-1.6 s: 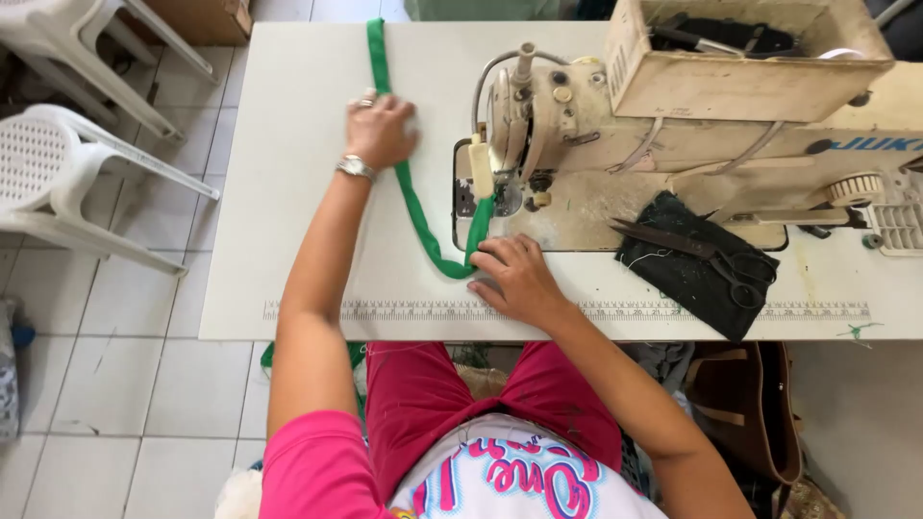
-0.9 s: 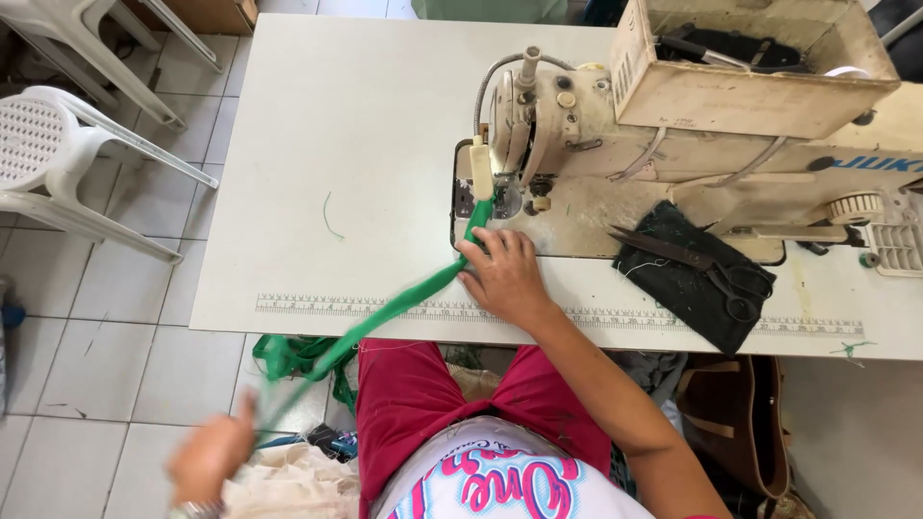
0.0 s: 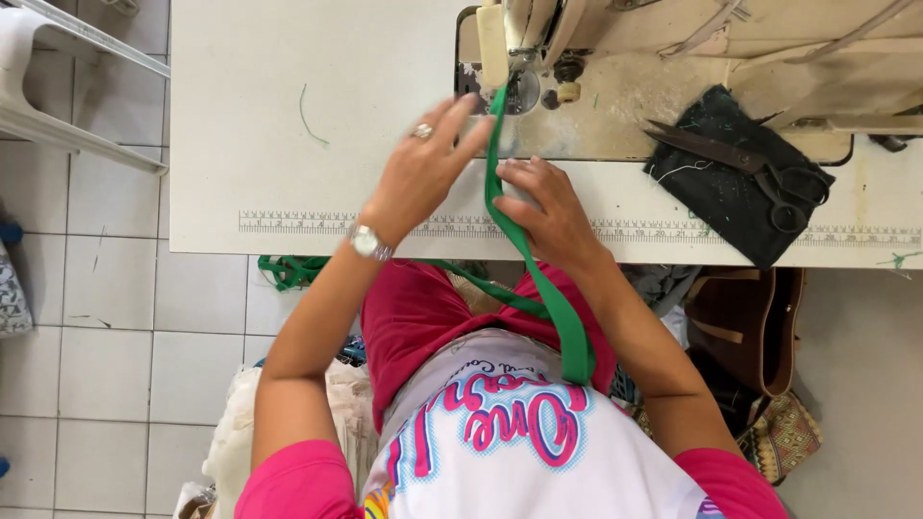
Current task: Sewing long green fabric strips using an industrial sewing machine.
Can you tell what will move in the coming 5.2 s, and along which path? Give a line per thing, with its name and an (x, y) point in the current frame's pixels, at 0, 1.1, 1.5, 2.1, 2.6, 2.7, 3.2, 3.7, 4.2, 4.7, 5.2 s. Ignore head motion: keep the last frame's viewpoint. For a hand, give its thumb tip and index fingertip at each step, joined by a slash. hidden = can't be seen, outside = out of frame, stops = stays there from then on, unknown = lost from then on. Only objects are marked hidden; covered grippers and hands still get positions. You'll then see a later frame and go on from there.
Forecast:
left hand: (443, 145)/(486, 118) (493, 139)/(506, 126) (508, 112)/(507, 120) (495, 163)/(508, 122) (496, 173)/(517, 152) (495, 179)/(516, 159) (497, 162)/(511, 145) (499, 155)/(514, 140) (496, 170)/(514, 148) (496, 172)/(514, 146) (500, 149)/(513, 125)
right hand: (500, 212)/(498, 201) (503, 211)/(497, 200) (504, 191)/(493, 179) (514, 210)/(501, 200) (502, 225)/(494, 217) (501, 228)/(494, 220) (492, 203)/(487, 196) (496, 201)/(492, 196) (492, 202)/(488, 198) (498, 201)/(494, 197) (502, 179)/(498, 172)

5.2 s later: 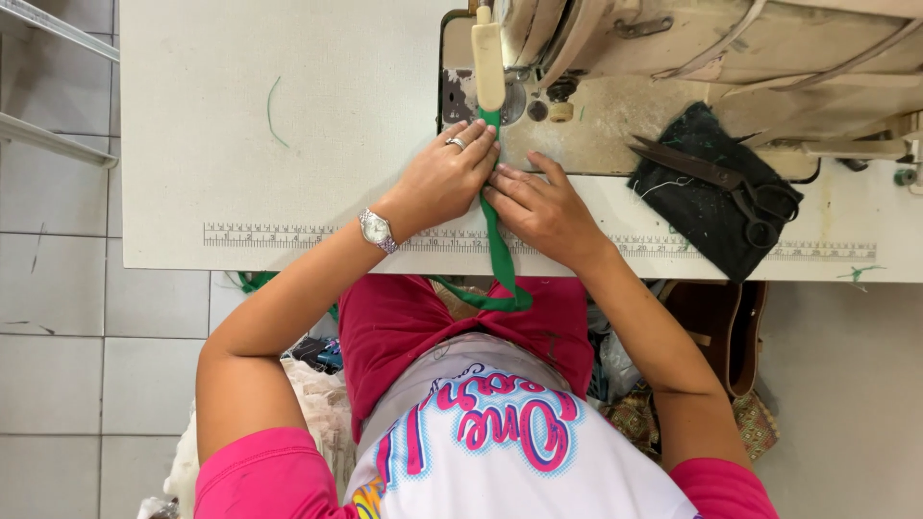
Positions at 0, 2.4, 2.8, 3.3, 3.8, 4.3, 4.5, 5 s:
long green fabric strip: (490, 213) (497, 264) (493, 253) (491, 209) (489, 195) stops
right hand: (490, 201)/(486, 192) (479, 376)/(468, 366) (479, 367)/(463, 360) (482, 317)/(473, 314) (487, 287)/(484, 283) (498, 279)/(487, 272) (501, 277)/(488, 270) (503, 271)/(493, 258)

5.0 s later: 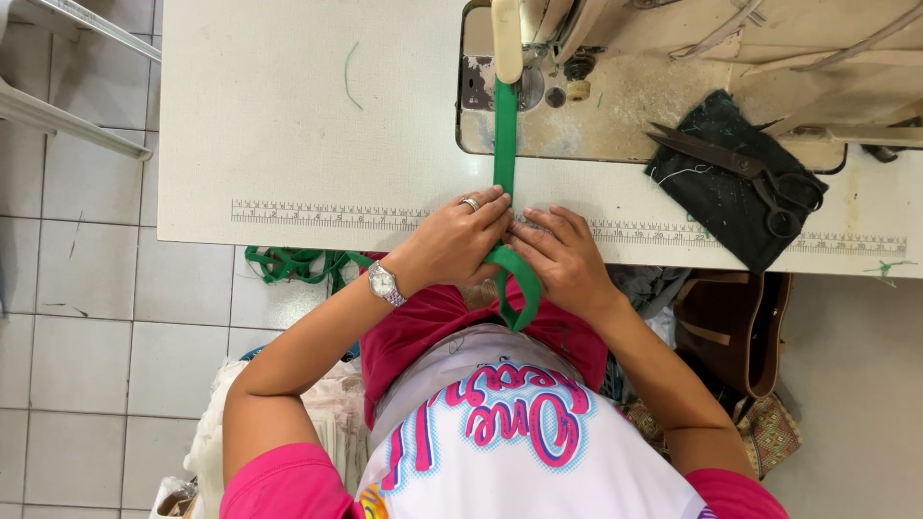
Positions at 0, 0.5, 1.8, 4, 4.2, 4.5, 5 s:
long green fabric strip: (505, 170) (504, 162) (503, 198) (481, 221) (493, 235) (487, 228) (498, 221)
left hand: (504, 261)/(513, 211) (506, 239)/(511, 192) (487, 300)/(485, 267) unknown
right hand: (515, 252)/(506, 240) (513, 222)/(513, 200) (540, 174)/(513, 154) (483, 241)/(462, 242) (490, 287)/(484, 283) (478, 294)/(500, 269) (487, 292)/(480, 287)

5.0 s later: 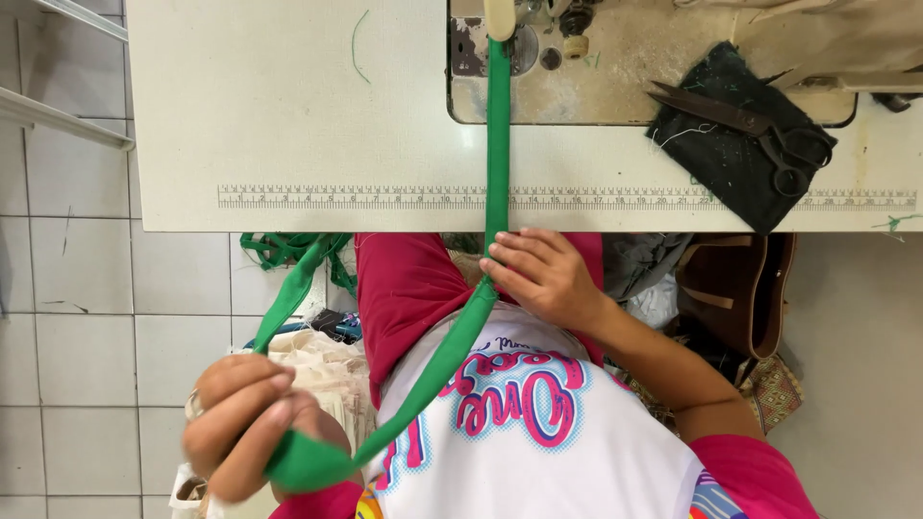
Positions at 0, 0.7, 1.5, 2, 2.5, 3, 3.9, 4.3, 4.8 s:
long green fabric strip: (498, 195) (489, 180) (477, 162) (495, 169) (495, 167) (489, 168) (494, 170) (468, 181) (478, 187)
left hand: (285, 425)/(280, 409) (379, 294)/(411, 284) (449, 245)/(439, 276) (495, 256)/(471, 258) (479, 90)/(493, 74) (490, 89)/(490, 69) (484, 229)/(477, 226) (307, 275)/(305, 264) (359, 204)/(369, 197)
right hand: (489, 269)/(482, 264) (497, 203)/(483, 195) (514, 118)/(496, 77) (507, 129)/(493, 93) (507, 126)/(485, 105) (498, 129)/(492, 122) (501, 142)/(479, 133) (502, 133)/(485, 130) (530, 123)/(496, 107)

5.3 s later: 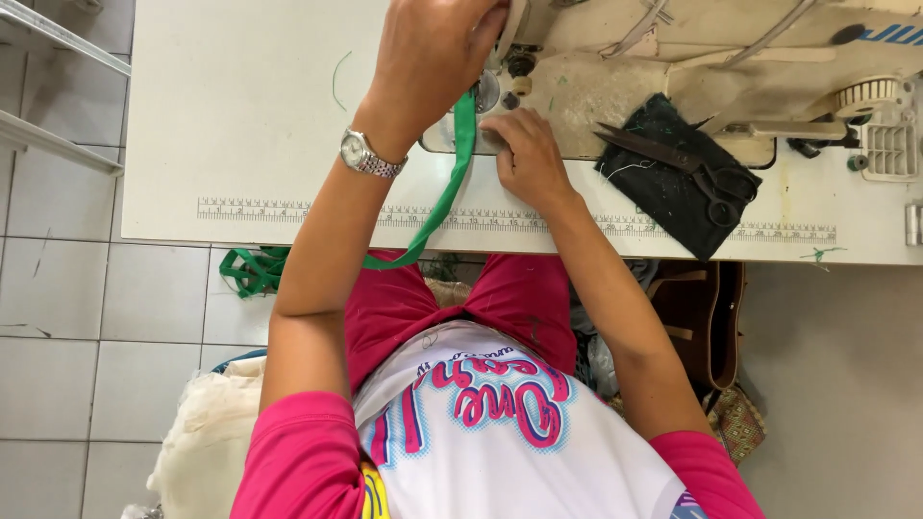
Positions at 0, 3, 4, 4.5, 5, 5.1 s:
left hand: outside/(499, 1) (393, 51)/(385, 28) outside (494, 104)/(498, 113) (500, 145)/(508, 155) (501, 220)/(508, 230)

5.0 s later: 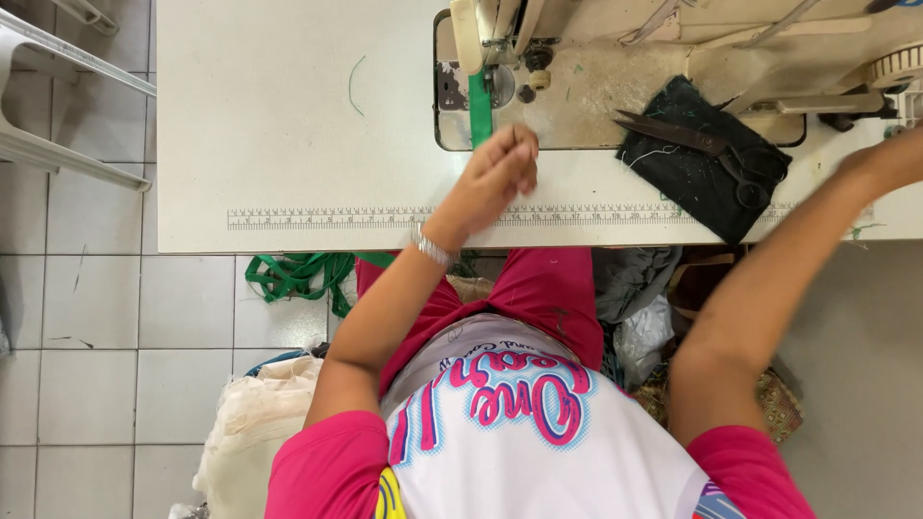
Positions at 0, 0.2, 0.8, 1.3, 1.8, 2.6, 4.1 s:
dark metal scissors: (714, 146) (714, 146) (714, 146) (714, 146) (716, 154) (703, 155) (690, 147)
thin sewing thread: hidden (523, 181) hidden hidden (540, 191) hidden hidden
left hand: (521, 153)/(531, 162) (526, 228)/(534, 238) (446, 122)/(458, 130) (499, 163)/(527, 145) (534, 188)/(533, 189) (470, 137)/(471, 139) (466, 111)/(456, 110)

